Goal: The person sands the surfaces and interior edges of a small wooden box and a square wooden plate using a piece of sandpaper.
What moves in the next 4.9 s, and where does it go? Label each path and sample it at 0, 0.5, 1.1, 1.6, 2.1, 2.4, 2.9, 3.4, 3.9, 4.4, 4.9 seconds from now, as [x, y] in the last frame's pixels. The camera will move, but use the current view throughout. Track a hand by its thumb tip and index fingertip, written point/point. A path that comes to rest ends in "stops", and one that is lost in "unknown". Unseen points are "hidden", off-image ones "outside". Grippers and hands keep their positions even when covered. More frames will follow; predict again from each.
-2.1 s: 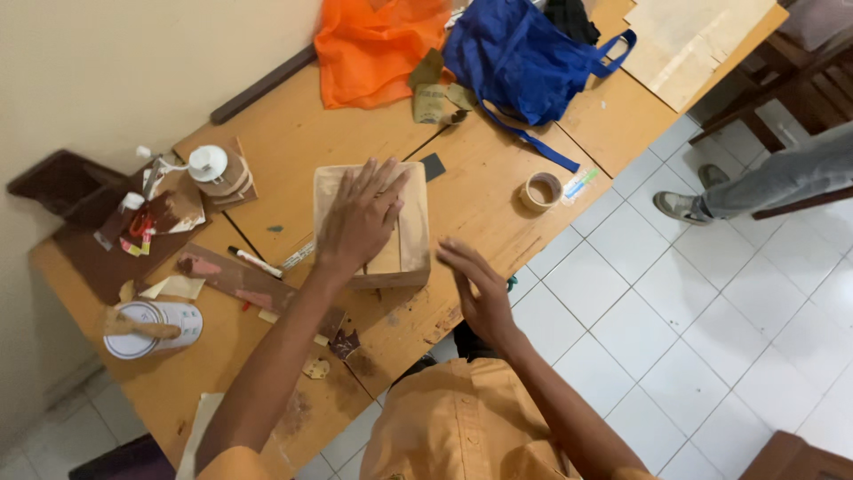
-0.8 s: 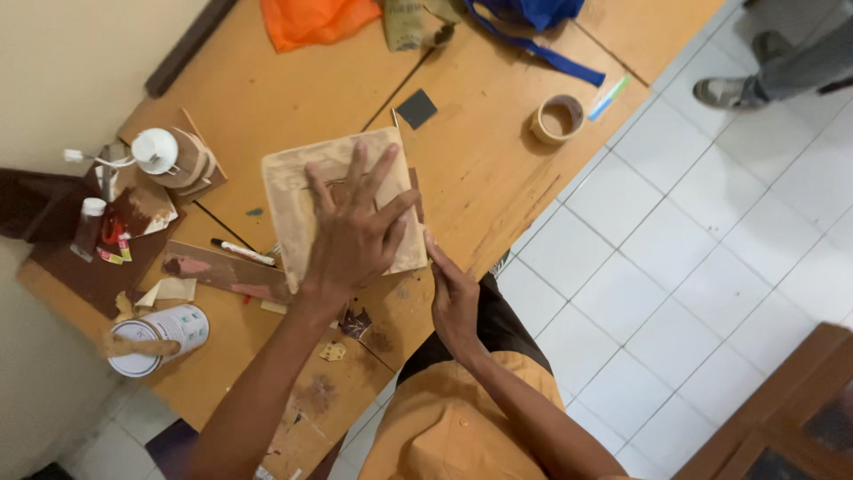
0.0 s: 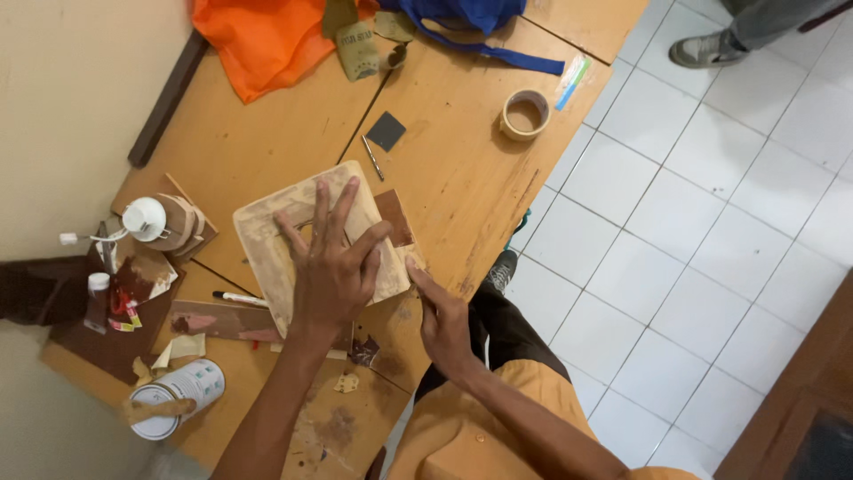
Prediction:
U-shaped wooden stand with square top plate: [324, 248] [314, 252] [313, 255] [311, 256] [318, 247] [319, 251] [319, 250] [337, 240] stops
left hand: [377, 246]/[388, 236] [373, 246]/[386, 234] [369, 248]/[368, 201] [370, 252]/[391, 218] [371, 249]/[393, 213] [371, 249]/[394, 217] [368, 250]/[390, 218] [370, 247]/[393, 211] stops
right hand: [417, 296]/[407, 266] [416, 291]/[400, 265] [409, 277]/[391, 244] [408, 284]/[387, 251] [418, 301]/[401, 269] [421, 295]/[406, 266] [422, 291]/[411, 271] [426, 284]/[419, 263] [427, 280]/[419, 258] [426, 273]/[412, 250] [422, 270]/[407, 245]

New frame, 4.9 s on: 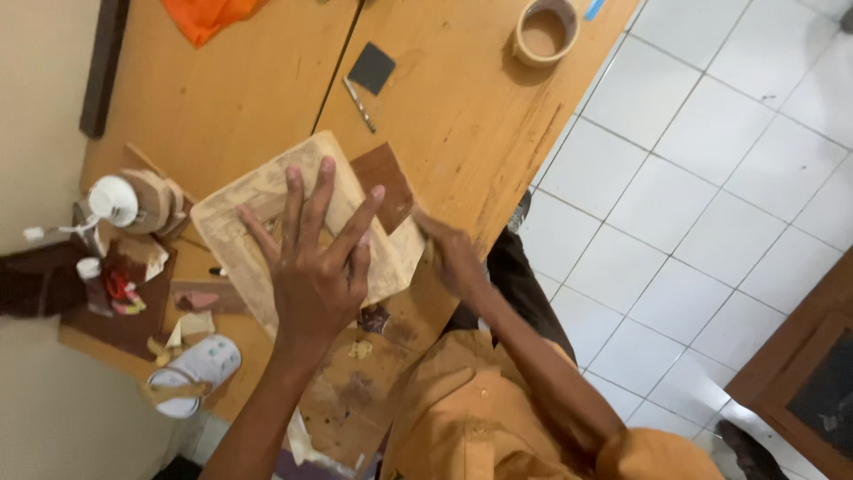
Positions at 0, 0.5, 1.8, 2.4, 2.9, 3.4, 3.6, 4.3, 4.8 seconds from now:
U-shaped wooden stand with square top plate: [309, 229] [313, 231] [284, 254] [276, 255] [284, 262] [287, 253] [279, 243] [289, 247] [281, 250]
small folded piece of sandpaper: [418, 220] [400, 243] [371, 224] [347, 134] [350, 130] [342, 127] [333, 141] [389, 234] [346, 157]
left hand: [357, 234]/[383, 189] [362, 240]/[385, 194] [362, 264]/[327, 213] [355, 265]/[328, 217] [356, 266]/[335, 220] [362, 260]/[346, 220] [363, 254]/[347, 219] [357, 255]/[331, 204] [352, 258]/[325, 206]
right hand: [427, 240]/[407, 213] [432, 275]/[404, 249] [379, 254]/[368, 214] [341, 170]/[341, 134] [352, 170]/[345, 125] [342, 177]/[341, 125] [345, 190]/[336, 141] [383, 272]/[382, 210] [349, 169]/[333, 155]

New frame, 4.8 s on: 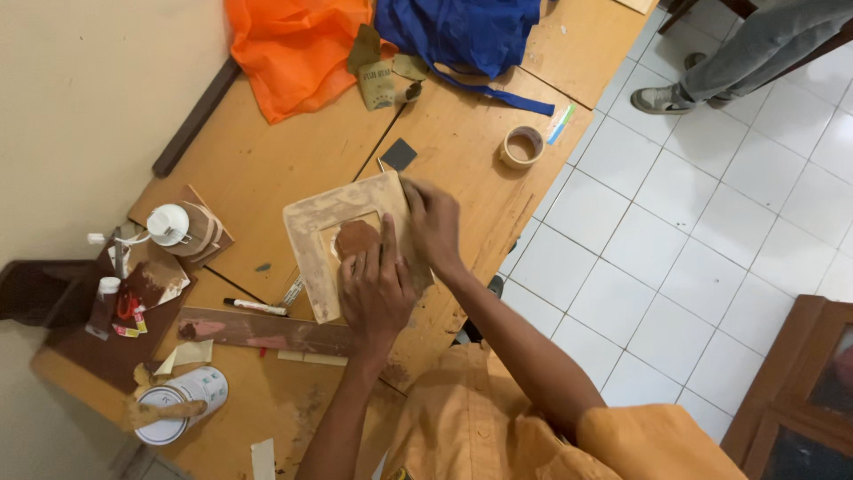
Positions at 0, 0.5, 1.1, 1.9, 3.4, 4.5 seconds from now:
U-shaped wooden stand with square top plate: [349, 245] [360, 243] [398, 253] [394, 273] [397, 262] [396, 271]
small folded piece of sandpaper: [408, 188] hidden hidden hidden [478, 255] [474, 258]
left hand: [397, 259]/[388, 218] [409, 254]/[378, 211] [376, 308]/[315, 281] [357, 329]/[308, 322] [420, 297]/[435, 247] [423, 301]/[441, 260]
right hand: [409, 195]/[398, 187] [469, 304]/[456, 287] [406, 311]/[386, 297] [482, 232]/[453, 214] [489, 268]/[475, 250] [483, 273]/[464, 254]

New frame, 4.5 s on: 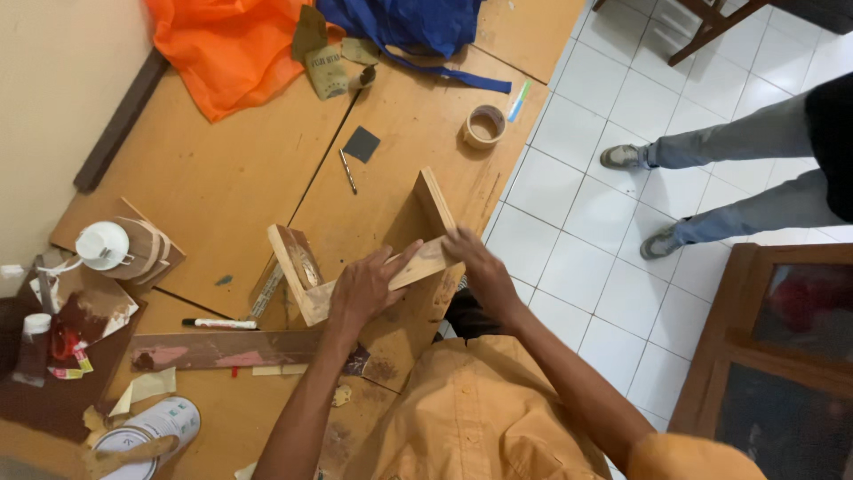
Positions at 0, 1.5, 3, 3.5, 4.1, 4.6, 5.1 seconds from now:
small folded piece of sandpaper: [452, 241] [466, 246] [510, 237] [471, 249] [433, 172] [462, 229] [445, 202]
left hand: [405, 292]/[419, 247] [403, 254]/[397, 268] [384, 289]/[381, 257] [447, 276]/[437, 230] [444, 270]/[430, 238] stops
right hand: [463, 256]/[441, 238] [468, 259]/[454, 242] [507, 252]/[495, 237] [452, 251]/[468, 247] [415, 182]/[437, 187] [436, 227]/[458, 235] [431, 198]/[445, 206]

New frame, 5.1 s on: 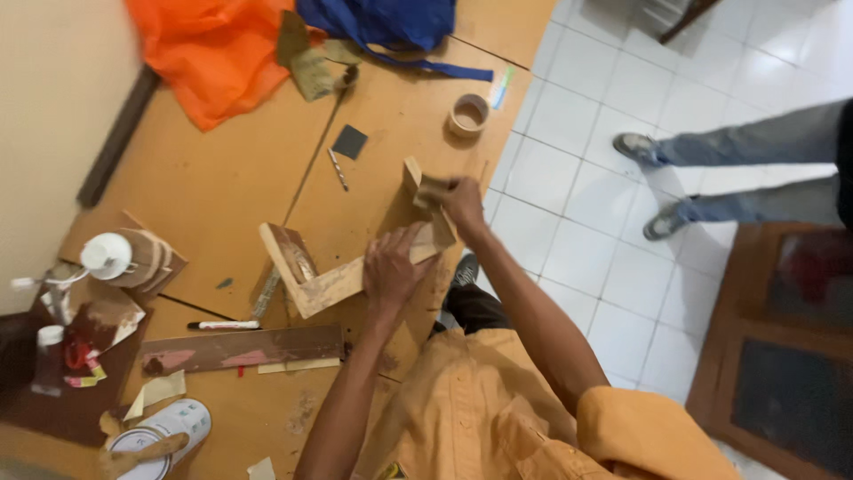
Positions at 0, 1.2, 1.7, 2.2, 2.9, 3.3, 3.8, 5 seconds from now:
U-shaped wooden stand with square top plate: [360, 259] [359, 265] [362, 258] [364, 256] [373, 259] [373, 257] [377, 258] [373, 265]
small folded piece of sandpaper: [433, 191] [516, 310] [479, 249] [481, 260] [434, 211] [433, 212] [445, 222] [423, 178]
left hand: [437, 259]/[422, 225] [433, 278]/[456, 246] [444, 261]/[434, 223] [414, 279]/[413, 236] [378, 294]/[360, 257] stops
right hand: [419, 187]/[435, 195] [516, 316]/[512, 299] [469, 247]/[481, 242] [468, 259]/[469, 254] [454, 222]/[436, 219] [444, 233]/[442, 230] [451, 230]/[441, 234] [433, 200]/[421, 185]

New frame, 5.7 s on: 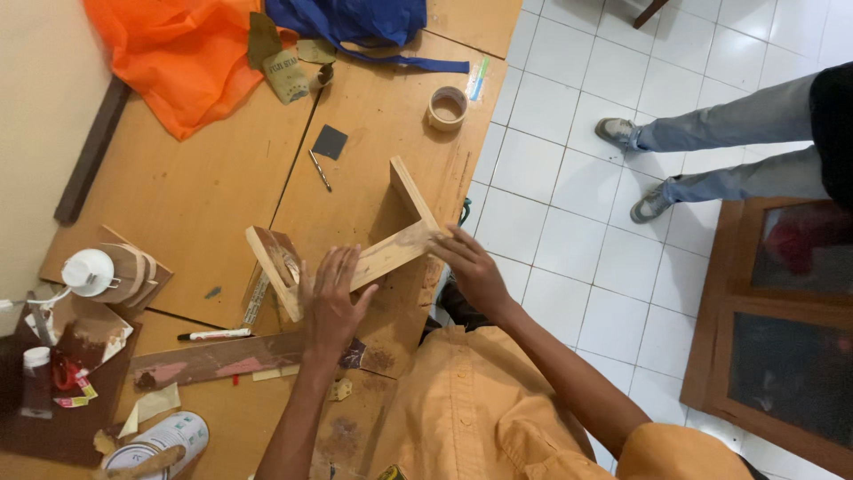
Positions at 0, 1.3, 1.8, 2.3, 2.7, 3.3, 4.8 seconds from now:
U-shaped wooden stand with square top plate: [355, 256] [352, 257] [355, 239] [380, 234] [370, 228] [365, 230] [375, 231]
small folded piece of sandpaper: [435, 240] [498, 212] [446, 256] [452, 230] [441, 240] [404, 126] [442, 226]
left hand: [375, 287]/[355, 246] [270, 273]/[278, 262] [375, 275]/[333, 226] [426, 251]/[397, 203] [411, 221]/[384, 187] [395, 227]/[384, 189] [413, 226]/[397, 187]
right hand: [446, 254]/[428, 244] [498, 228]/[482, 209] [457, 271]/[448, 246] [456, 240]/[449, 213] [448, 261]/[431, 241] [418, 151]/[394, 137] [450, 227]/[440, 202]

